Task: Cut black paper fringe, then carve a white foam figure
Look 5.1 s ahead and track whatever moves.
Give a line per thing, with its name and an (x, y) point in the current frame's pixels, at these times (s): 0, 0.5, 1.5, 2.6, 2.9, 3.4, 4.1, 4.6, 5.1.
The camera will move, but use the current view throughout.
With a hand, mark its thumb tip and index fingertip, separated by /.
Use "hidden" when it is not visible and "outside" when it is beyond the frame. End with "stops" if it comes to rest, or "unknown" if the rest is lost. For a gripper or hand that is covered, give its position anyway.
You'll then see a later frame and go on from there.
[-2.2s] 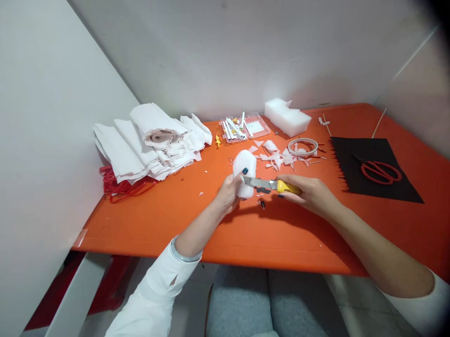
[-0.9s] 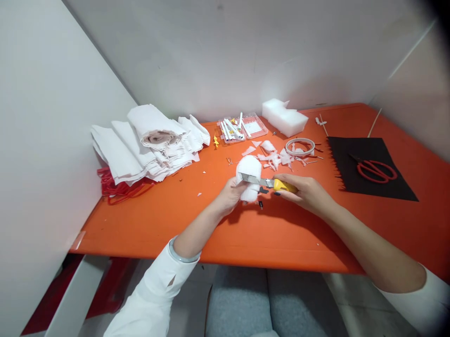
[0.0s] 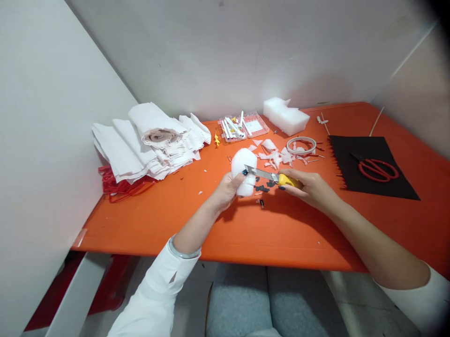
small rounded white foam piece: (245, 171) (250, 176) (254, 184) (248, 183) (248, 183) (248, 182) (250, 185) (251, 189) (253, 191)
left hand: (251, 173)/(253, 181) (257, 180)/(257, 184) (261, 178)/(259, 182) (256, 174)/(257, 182) (257, 173)/(255, 181) (256, 173)/(256, 181) (259, 178)/(261, 183) (260, 185)/(262, 186) (260, 188)/(262, 188)

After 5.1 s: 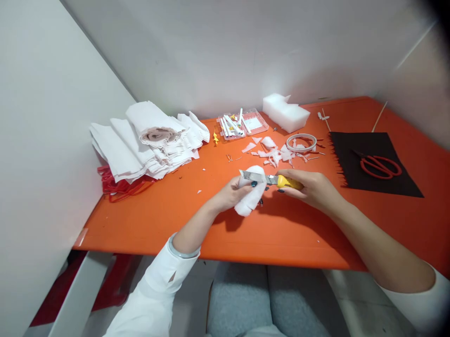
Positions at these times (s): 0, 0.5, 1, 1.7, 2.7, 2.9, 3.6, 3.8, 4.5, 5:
small rounded white foam piece: (251, 191) (253, 194) (252, 194) (246, 194) (247, 201) (251, 205) (249, 202) (250, 192) (254, 197) (257, 166)
yellow utility knife: (281, 182) (280, 182) (281, 182) (279, 183) (280, 186) (278, 189) (280, 187) (285, 178) (284, 178) (298, 172)
left hand: (258, 187)/(261, 187) (258, 190)/(261, 190) (258, 192)/(261, 190) (252, 182)/(255, 181) (259, 193)/(257, 188) (262, 196)/(260, 193) (260, 194)/(258, 189) (257, 185)/(256, 181) (263, 188)/(257, 182) (265, 184)/(265, 172)
right hand: (282, 188)/(278, 178) (282, 189)/(277, 179) (282, 189)/(277, 180) (280, 192)/(275, 181) (281, 192)/(275, 183) (280, 195)/(273, 184) (282, 194)/(275, 182) (283, 187)/(277, 179) (272, 190)/(269, 183) (277, 174)/(282, 174)

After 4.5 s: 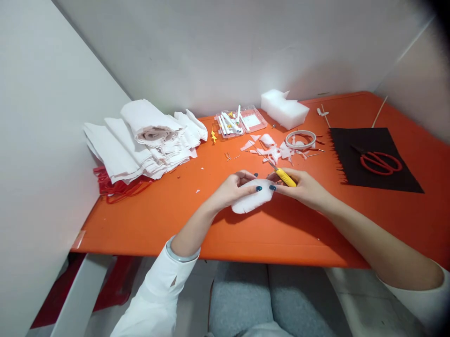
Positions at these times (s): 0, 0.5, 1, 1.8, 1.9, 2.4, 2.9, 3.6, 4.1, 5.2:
small rounded white foam piece: (253, 196) (256, 165) (234, 160) (237, 166) (238, 167) (238, 165) (237, 164) (237, 166) (238, 168) (243, 170)
yellow utility knife: (284, 176) (298, 169) (283, 184) (279, 192) (280, 190) (280, 185) (280, 185) stops
left hand: (262, 186)/(256, 181) (264, 182)/(264, 170) (244, 168)/(242, 166) (244, 178)/(244, 165) (247, 178)/(246, 170) (248, 174)/(246, 162) (249, 175)/(248, 168) (250, 175)/(250, 175) (254, 180)/(251, 175) (261, 187)/(260, 182)
right hand: (272, 188)/(269, 182) (277, 172)/(281, 172) (276, 196)/(275, 190) (276, 199)/(273, 183) (276, 198)/(275, 182) (275, 195)/(274, 179) (275, 194)/(274, 178) (277, 188)/(277, 175) stops

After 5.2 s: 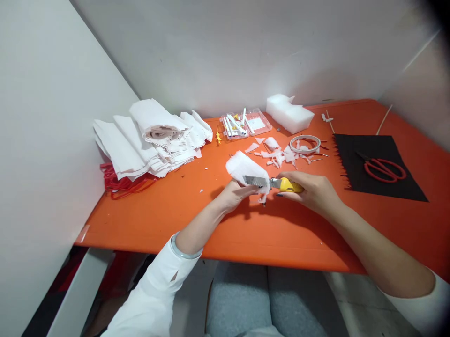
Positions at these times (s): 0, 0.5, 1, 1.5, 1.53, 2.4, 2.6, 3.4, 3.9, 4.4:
yellow utility knife: (284, 184) (284, 185) (287, 183) (286, 184) (286, 185) (283, 186) (283, 188) (322, 151) (318, 155) (279, 190)
left hand: (265, 189)/(264, 184) (265, 191)/(265, 185) (265, 191)/(265, 184) (264, 193)/(265, 186) (265, 193)/(265, 188) (257, 182)/(260, 182) (258, 184)/(260, 187) (261, 181)/(259, 184) (263, 181)/(261, 180) (260, 181)/(259, 177)
right hand: (281, 190)/(280, 179) (282, 193)/(278, 182) (283, 191)/(281, 179) (283, 192)/(280, 181) (283, 192)/(279, 181) (278, 195)/(277, 183) (278, 195)/(277, 183) (319, 160)/(321, 149) (311, 162)/(316, 150) (281, 199)/(272, 185)

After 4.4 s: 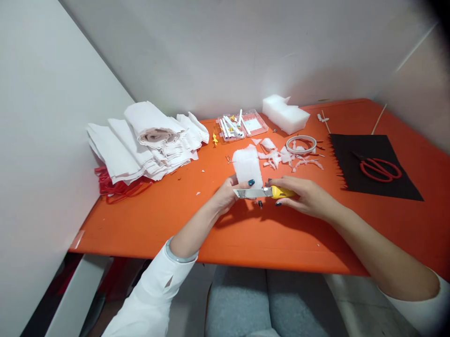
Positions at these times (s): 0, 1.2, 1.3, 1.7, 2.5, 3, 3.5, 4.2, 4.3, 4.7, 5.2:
small rounded white foam piece: (247, 170) (244, 172) (244, 172) (244, 171) (243, 171) (243, 172) (249, 177) (264, 186) (266, 182) stops
yellow utility knife: (276, 192) (276, 187) (276, 187) (276, 186) (276, 186) (278, 182) (279, 184) (299, 179) (301, 177) stops
left hand: (255, 183)/(255, 179) (252, 177)/(252, 185) (251, 177)/(253, 185) (253, 177)/(254, 184) (252, 178)/(254, 185) (253, 180)/(255, 183) (250, 177)/(254, 182) (257, 184)/(257, 176) (253, 178)/(254, 175) (262, 196)/(258, 178) (258, 189)/(255, 180)
right hand: (277, 201)/(269, 186) (279, 195)/(272, 182) (280, 195)/(272, 182) (280, 195)/(272, 182) (281, 194)/(272, 181) (281, 190)/(274, 178) (282, 193)/(275, 181) (282, 183)/(281, 171) (284, 179)/(283, 169) stops

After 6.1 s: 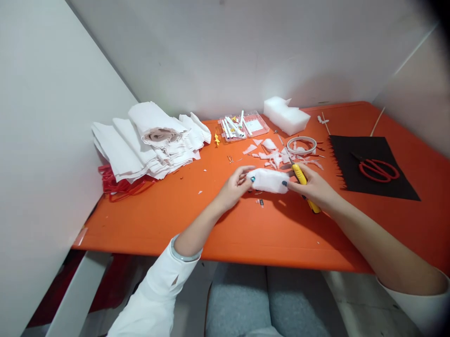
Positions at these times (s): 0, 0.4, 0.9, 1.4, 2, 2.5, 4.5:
small rounded white foam piece: (268, 181) (268, 184) (258, 170) (238, 148) (245, 156) (251, 160) (239, 165)
yellow utility knife: (301, 178) (299, 179) (308, 173) (311, 171) (312, 169) (307, 173) (347, 153)
left hand: (253, 182)/(256, 169) (260, 190)/(259, 177) (251, 175)/(247, 171) (234, 153)/(230, 153) (240, 161)/(235, 161) (247, 166)/(243, 163) (230, 165)/(228, 162)
right hand: (285, 183)/(283, 170) (282, 185)/(281, 171) (293, 169)/(296, 165) (307, 156)/(305, 164) (310, 160)/(307, 156) (304, 171)/(302, 165) (341, 152)/(342, 143)

